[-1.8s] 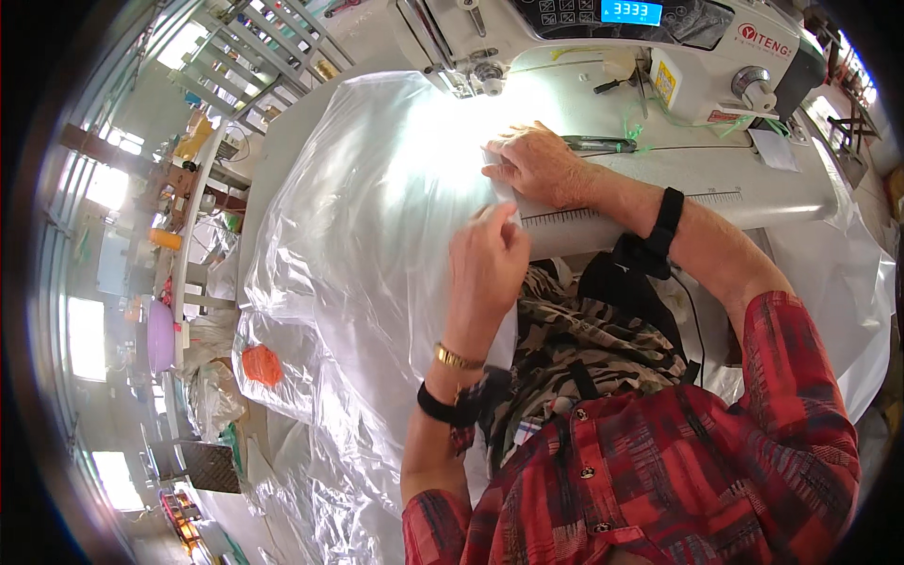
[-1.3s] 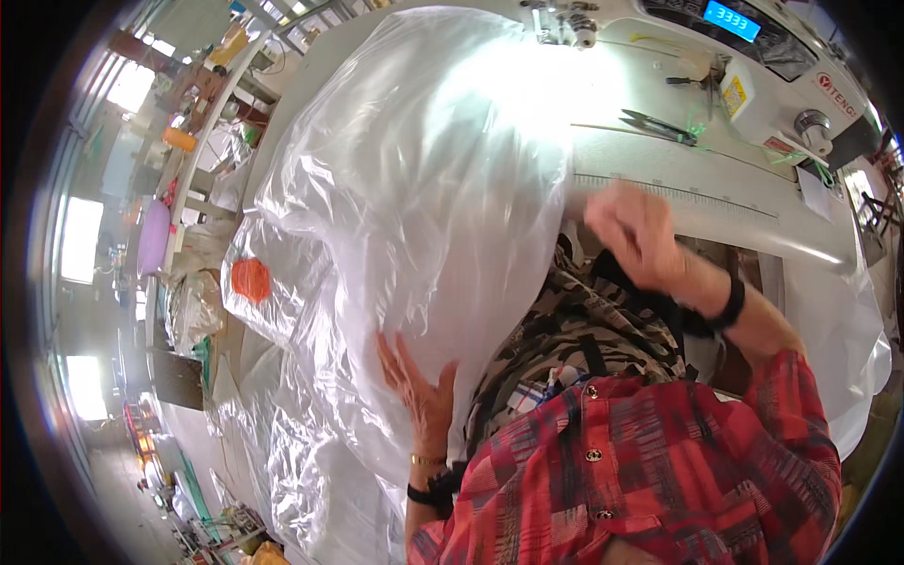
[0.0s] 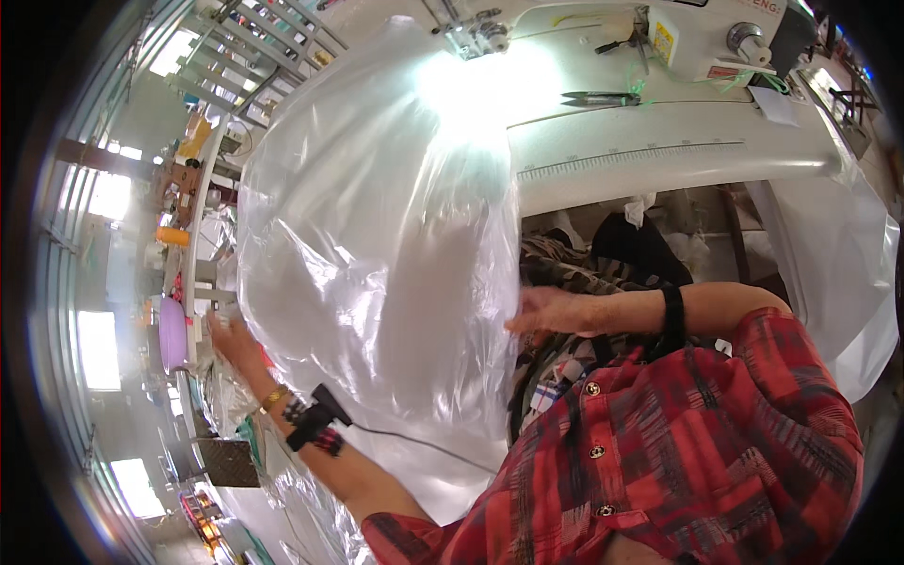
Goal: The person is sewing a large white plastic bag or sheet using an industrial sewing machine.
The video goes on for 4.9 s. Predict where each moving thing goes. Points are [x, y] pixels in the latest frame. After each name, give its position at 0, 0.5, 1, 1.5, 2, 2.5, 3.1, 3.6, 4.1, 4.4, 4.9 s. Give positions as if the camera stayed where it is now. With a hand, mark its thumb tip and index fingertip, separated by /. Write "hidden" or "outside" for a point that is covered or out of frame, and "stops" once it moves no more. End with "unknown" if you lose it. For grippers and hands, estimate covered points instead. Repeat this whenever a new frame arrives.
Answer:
white bag with translucent plastic liner: [381, 240] [371, 246] [364, 251] [411, 247] [405, 259] [408, 276] [400, 308] [400, 301] [397, 271] [388, 239] [365, 216]
left hand: [229, 320]/[207, 307] [435, 209]/[425, 186] [436, 205]/[426, 182] [430, 214]/[415, 181] [562, 293]/[538, 287] [561, 313]/[557, 309] [548, 340]/[537, 314] [560, 363]/[551, 317] [573, 328]/[573, 304] [559, 309]/[561, 300] [519, 201]/[516, 193]
right hand: [504, 326]/[495, 317] [530, 362]/[525, 358] [491, 270]/[499, 275] [583, 327]/[567, 334] [574, 326]/[568, 331] [569, 357]/[576, 344] [532, 188]/[515, 172] [508, 154]/[502, 138] [505, 137]/[501, 103] [506, 155]/[500, 116] [505, 167]/[492, 116]

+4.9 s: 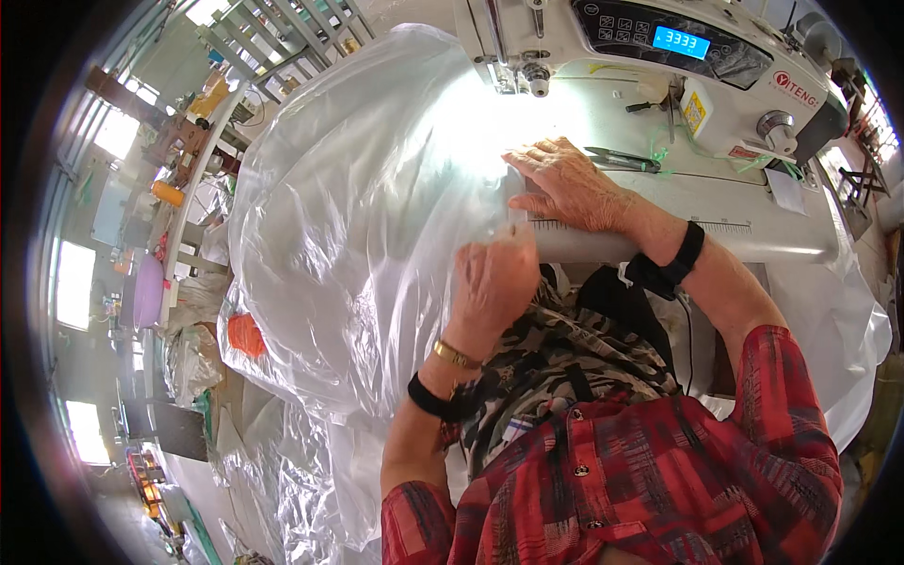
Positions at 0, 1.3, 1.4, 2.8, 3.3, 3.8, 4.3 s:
white bag with translucent plastic liner: [364, 233] [335, 234] [335, 232] [375, 338] [377, 341] [349, 280] [351, 266]
black thread snips with green string: [624, 160] [594, 164] [588, 164] [604, 149] stops
left hand: [520, 247]/[517, 238] [448, 154]/[448, 151] [448, 156]/[448, 150] [410, 405]/[393, 392] [446, 424]/[428, 436] [441, 412]/[403, 419] [359, 458]/[359, 450]
right hand: [512, 210]/[508, 155] [613, 168]/[615, 167] [604, 169]/[607, 167] [483, 185]/[477, 155] [477, 180]/[470, 150] [480, 205]/[476, 176] [456, 205]/[466, 166]

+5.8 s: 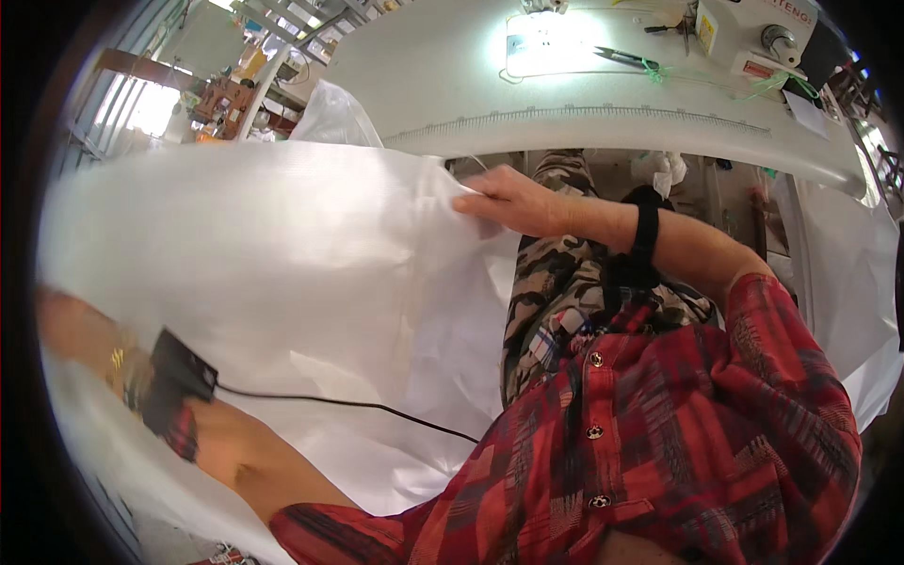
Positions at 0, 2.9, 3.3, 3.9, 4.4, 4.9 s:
white bag with translucent plastic liner: [304, 297] [309, 334] [368, 316] [380, 247] stops
right hand: [455, 207]/[466, 220] [438, 196]/[439, 193] [368, 166]/[367, 155] [607, 240]/[615, 204] [608, 222]/[609, 210] [651, 289]/[651, 279]

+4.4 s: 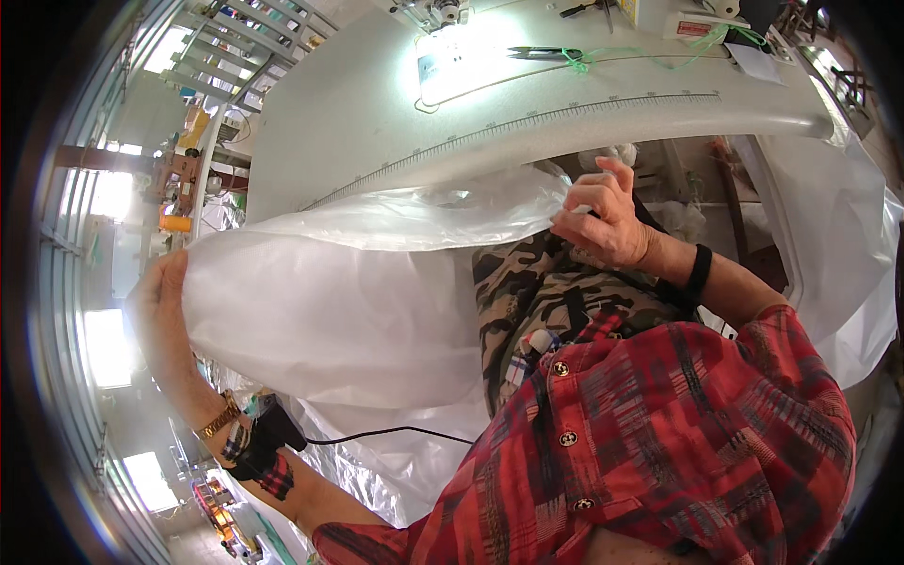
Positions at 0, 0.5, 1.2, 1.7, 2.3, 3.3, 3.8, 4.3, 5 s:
white bag with translucent plastic liner: [339, 311] [340, 318] [556, 202] [539, 216] [545, 213] [466, 217] [462, 214] [415, 269] [415, 269]
white woven plastic bag: [833, 240] [833, 240] [833, 240] [833, 240] [872, 244] [853, 240] [855, 242] [691, 242] [623, 240]
left hand: [175, 255]/[184, 260] [152, 286]/[164, 299] [559, 185]/[543, 147] [528, 161]/[510, 154] [540, 169]/[517, 161] [553, 220]/[536, 211] [562, 248]/[547, 240] [576, 241]/[587, 167] [514, 245]/[519, 236]
right hand: [559, 234]/[555, 225] [607, 316]/[608, 300] [577, 187]/[594, 195] [829, 169]/[848, 162] [831, 261]/[831, 248] [755, 166]/[767, 142] [767, 179]/[767, 179] [668, 274]/[656, 299] [593, 405]/[611, 419]

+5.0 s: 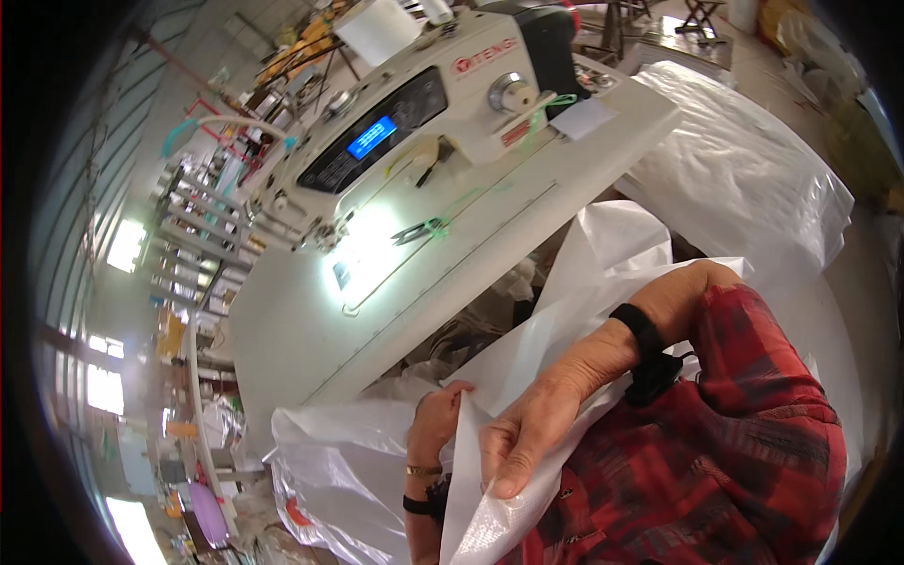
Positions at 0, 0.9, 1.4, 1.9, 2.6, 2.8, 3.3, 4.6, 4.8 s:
white woven plastic bag: [544, 346] [527, 381] [388, 480] [356, 394] [367, 416] [342, 403] [364, 382] [332, 426] [328, 432]
left hand: [460, 393]/[463, 383] [474, 409]/[467, 407] outside [206, 501]/[202, 502] [227, 434]/[238, 445] [210, 479]/[220, 486] [419, 451]/[411, 437] [420, 319]/[414, 309] [418, 320]/[411, 309]
right hand: [494, 497]/[535, 500] [543, 535]/[571, 527] [403, 487]/[415, 469] [460, 310]/[441, 257] [430, 346]/[403, 312] [425, 340]/[401, 303] [421, 337]/[397, 300] [445, 284]/[442, 274] [443, 292]/[447, 289]

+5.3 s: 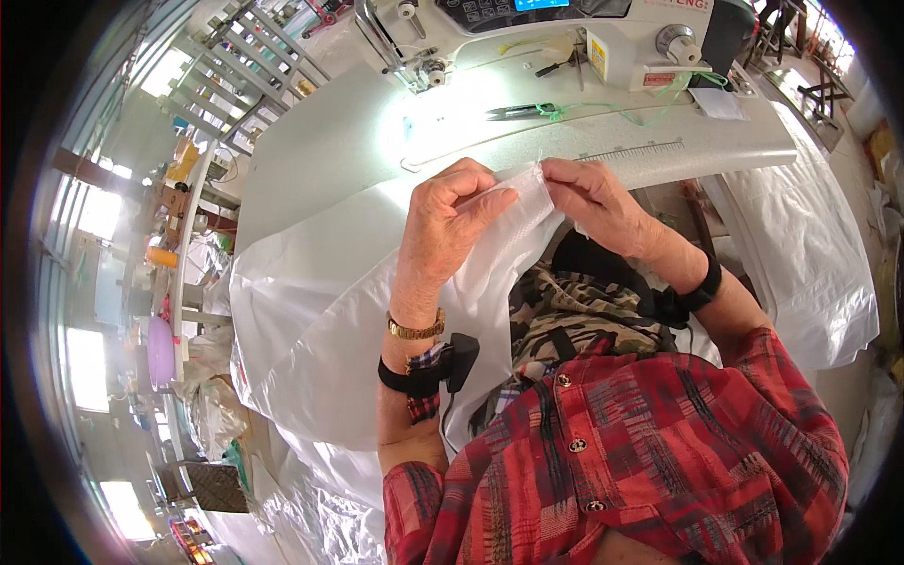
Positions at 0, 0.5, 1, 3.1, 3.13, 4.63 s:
white woven plastic bag: [360, 311] [358, 320] [425, 319] [388, 278] [388, 277] [388, 257]
left hand: [515, 196]/[497, 196] [494, 218]/[476, 214] [399, 270]/[366, 275] [298, 115]/[294, 131] [295, 112]/[292, 128] [238, 46]/[260, 80]
right hand: [543, 189]/[544, 192] [542, 194]/[540, 190] [565, 163]/[562, 162] [485, 378]/[479, 391] [485, 379]/[476, 395] [429, 255]/[445, 221]

